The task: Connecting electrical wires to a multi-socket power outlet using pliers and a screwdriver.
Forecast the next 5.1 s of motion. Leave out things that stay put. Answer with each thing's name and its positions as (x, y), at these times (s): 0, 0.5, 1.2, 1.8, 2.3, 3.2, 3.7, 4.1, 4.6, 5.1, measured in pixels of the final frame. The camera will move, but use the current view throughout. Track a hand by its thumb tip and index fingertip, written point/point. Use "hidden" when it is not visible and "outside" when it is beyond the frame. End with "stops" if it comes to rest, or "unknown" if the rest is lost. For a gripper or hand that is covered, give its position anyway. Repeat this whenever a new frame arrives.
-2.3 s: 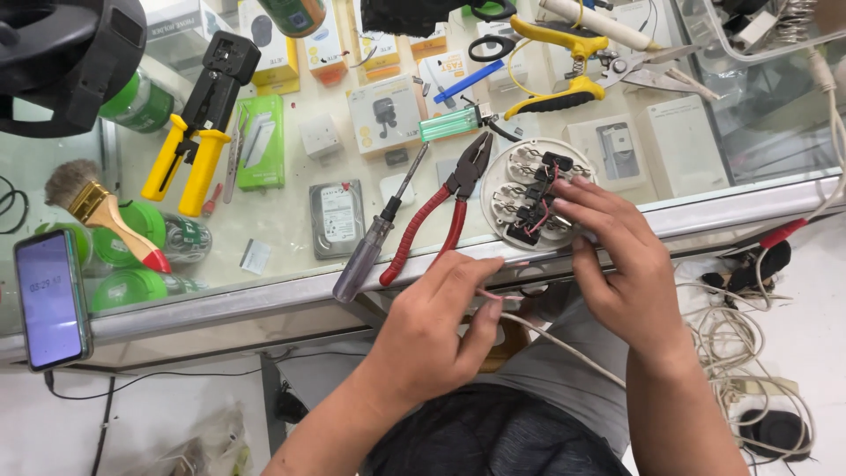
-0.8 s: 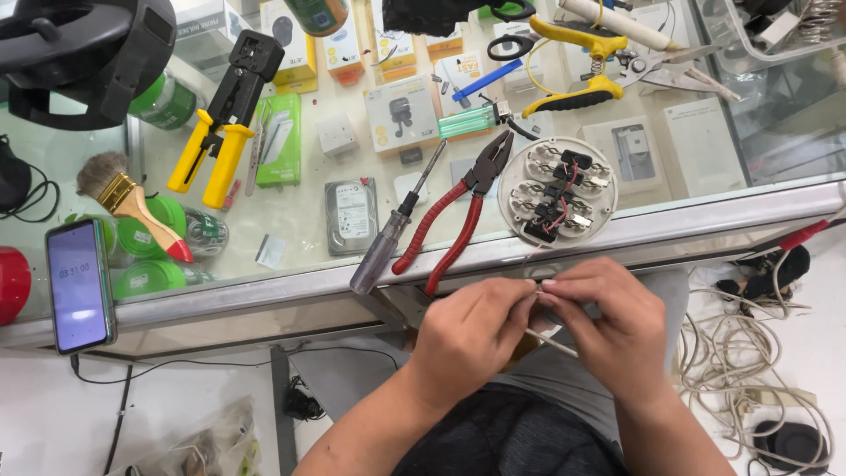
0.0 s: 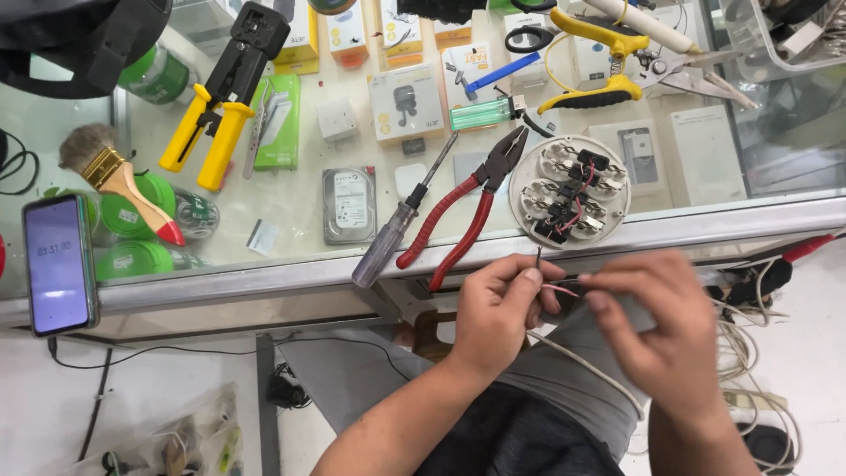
white power cable: (566, 352) (560, 357) (561, 359) (552, 371) (547, 363) (542, 366) (536, 360) (537, 357) (534, 353) (561, 351)
left hand: (534, 270)/(559, 277) (547, 252)/(565, 266) (552, 249)/(572, 256) (546, 246)/(565, 259) (540, 243)/(558, 260) (547, 241)/(564, 256) (532, 247)/(550, 260) (517, 241)/(546, 251) (517, 228)/(540, 242) (510, 260)/(509, 232)
right hand: (591, 293)/(587, 283) (570, 219)/(560, 208) (565, 227)/(554, 207) (575, 215)/(578, 227) (582, 219)/(571, 218) (553, 236)/(544, 211) (553, 233)/(543, 216) (548, 228)/(532, 211) (550, 226)/(530, 214) (562, 260)/(541, 210)

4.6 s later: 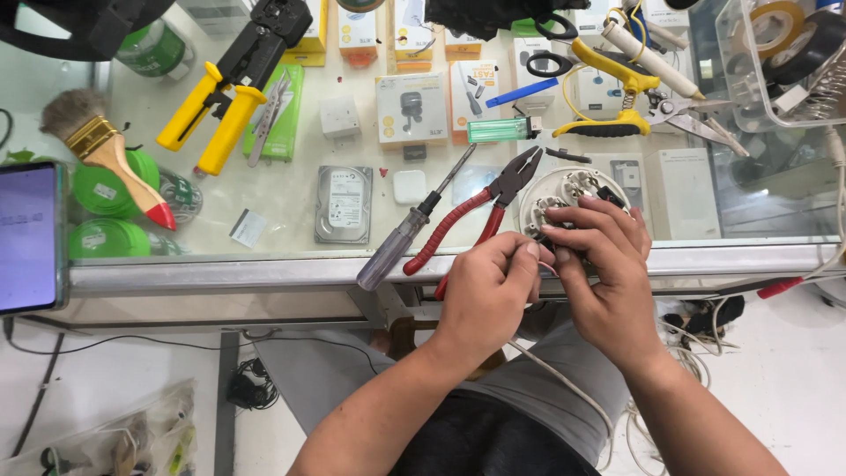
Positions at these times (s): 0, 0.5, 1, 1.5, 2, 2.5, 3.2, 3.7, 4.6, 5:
round white multi-socket outlet: (574, 218) (572, 223) (570, 228) (573, 211) (646, 165) (744, 164) (771, 164) (767, 189) (769, 220) (749, 251)
red-handled pliers: (485, 208) (485, 208) (485, 208) (485, 208) (492, 197) (488, 196) (505, 380) (491, 417) (556, 344) (562, 362)
white power cable: (553, 372) (560, 367) (558, 368) (554, 378) (595, 373) (595, 373) (595, 373) (595, 373) (595, 373) (611, 396)
left hand: (530, 247)/(550, 263) (523, 278)/(521, 250) (540, 306)/(510, 252) (532, 298)/(527, 253) (490, 248)/(491, 218) (488, 217)/(463, 199) (511, 418)/(533, 408) (487, 457)/(535, 436) (548, 383)/(601, 379) (532, 396)/(589, 416)
right hand: (559, 248)/(542, 234) (567, 282)/(555, 232) (597, 255)/(628, 210) (570, 237)/(615, 181) (667, 172)/(713, 120) (772, 185)/outside (785, 193)/outside (776, 243)/outside (757, 296)/outside (769, 332)/outside

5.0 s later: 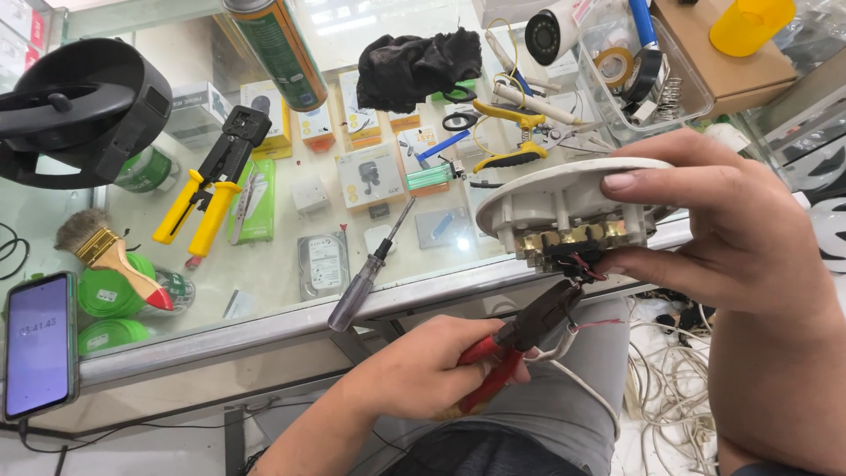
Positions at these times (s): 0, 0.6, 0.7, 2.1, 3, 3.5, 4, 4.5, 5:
round white multi-socket outlet: (576, 212) (571, 197) (575, 194) (600, 246) (609, 250) (604, 226) (637, 267) (639, 272) (632, 298)
red-handled pliers: (513, 346) (510, 343) (509, 345) (486, 329) (506, 354) (507, 350) (517, 387) (509, 365) (507, 362)
white power cable: (568, 373) (563, 369) (562, 370) (547, 365) (558, 376) (562, 376) (579, 388) (568, 380) (564, 379)
left hand: (477, 368)/(526, 375) (471, 368)/(518, 370) (473, 373)/(518, 374) (493, 335)/(465, 358) (503, 363)/(503, 399) (512, 357)/(463, 382) (523, 380)/(515, 430) (511, 357)/(510, 402) (506, 358)/(505, 408)
right hand: (612, 266)/(625, 181) (606, 250)/(632, 160) (615, 245)/(653, 152) (641, 234)/(639, 185) (628, 235)/(621, 201) (635, 260)/(724, 160) (698, 285)/(709, 161) (655, 286)/(674, 260) (694, 286)/(698, 209)

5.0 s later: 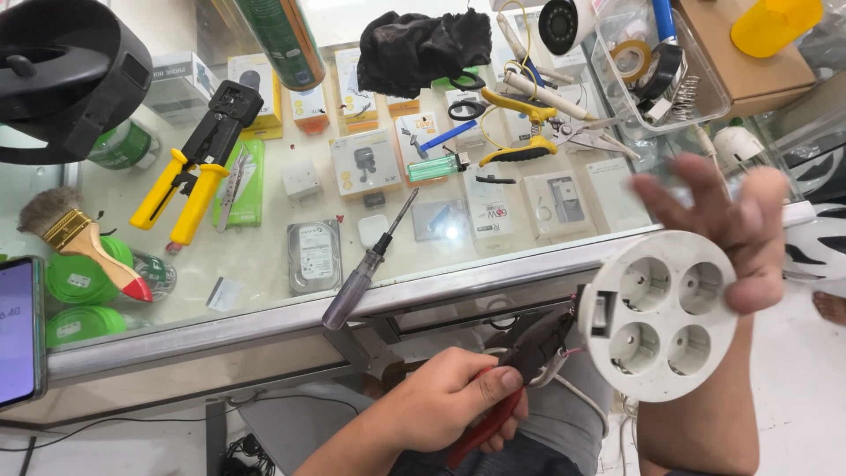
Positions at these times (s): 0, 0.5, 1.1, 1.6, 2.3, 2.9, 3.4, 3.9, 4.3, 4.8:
round white multi-socket outlet: (658, 315) (632, 315) (628, 234) (606, 224) (652, 193) (615, 202) (525, 235) (480, 212) (472, 210) (467, 217)
red-handled pliers: (516, 370) (511, 366) (509, 342) (496, 334) (454, 270) (457, 247) (432, 277) (398, 318) stops
white power cable: (568, 386) (564, 383) (553, 372) (552, 368) (559, 333) (562, 344) (515, 356) (491, 343) (491, 339) (510, 344)
left hand: (520, 370)/(514, 420) (512, 380)/(492, 417) (498, 363)/(488, 367) (496, 345)/(480, 358) (455, 275)/(465, 285) (450, 245)/(442, 223) (494, 246)/(491, 211) (466, 239)/(445, 204) (461, 236)/(441, 212) (469, 261)/(435, 235)
right hand: (726, 306)/(742, 226) (688, 314)/(627, 302) (673, 269)/(672, 283) (659, 258)/(654, 268) (691, 210)/(695, 254) (650, 213)/(665, 258) (557, 250)/(599, 273) (496, 294)/(477, 292) (509, 295)/(497, 300) (523, 289)/(519, 306)

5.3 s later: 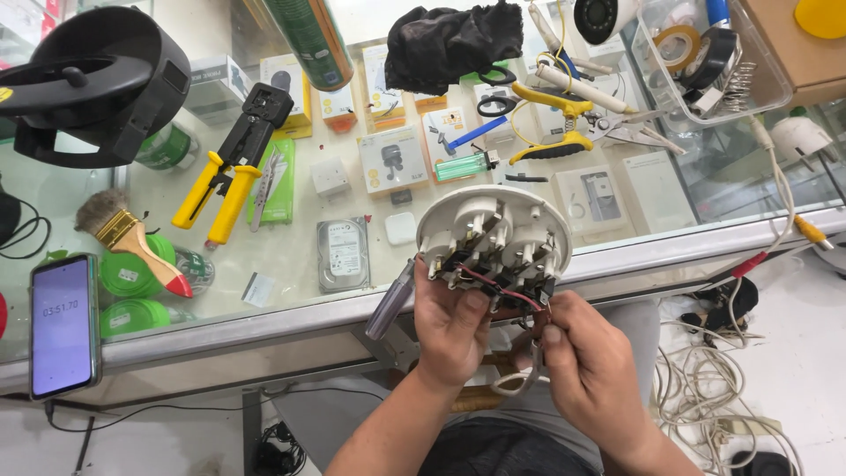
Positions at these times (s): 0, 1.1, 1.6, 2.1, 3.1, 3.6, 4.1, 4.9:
round white multi-socket outlet: (493, 246) (509, 242) (509, 235) (512, 237) stops
left hand: (476, 293)/(453, 249) (498, 280)/(470, 242) (499, 269)/(474, 235) (501, 275)/(476, 241) (508, 294)/(471, 261) (505, 295)/(468, 258) stops
right hand: (553, 328)/(533, 343) (555, 314)/(549, 326) (559, 304)/(562, 294) (561, 304)/(562, 301) (559, 324)/(567, 320) (560, 330)/(569, 324) (567, 329)/(577, 328) (556, 324)/(561, 317)

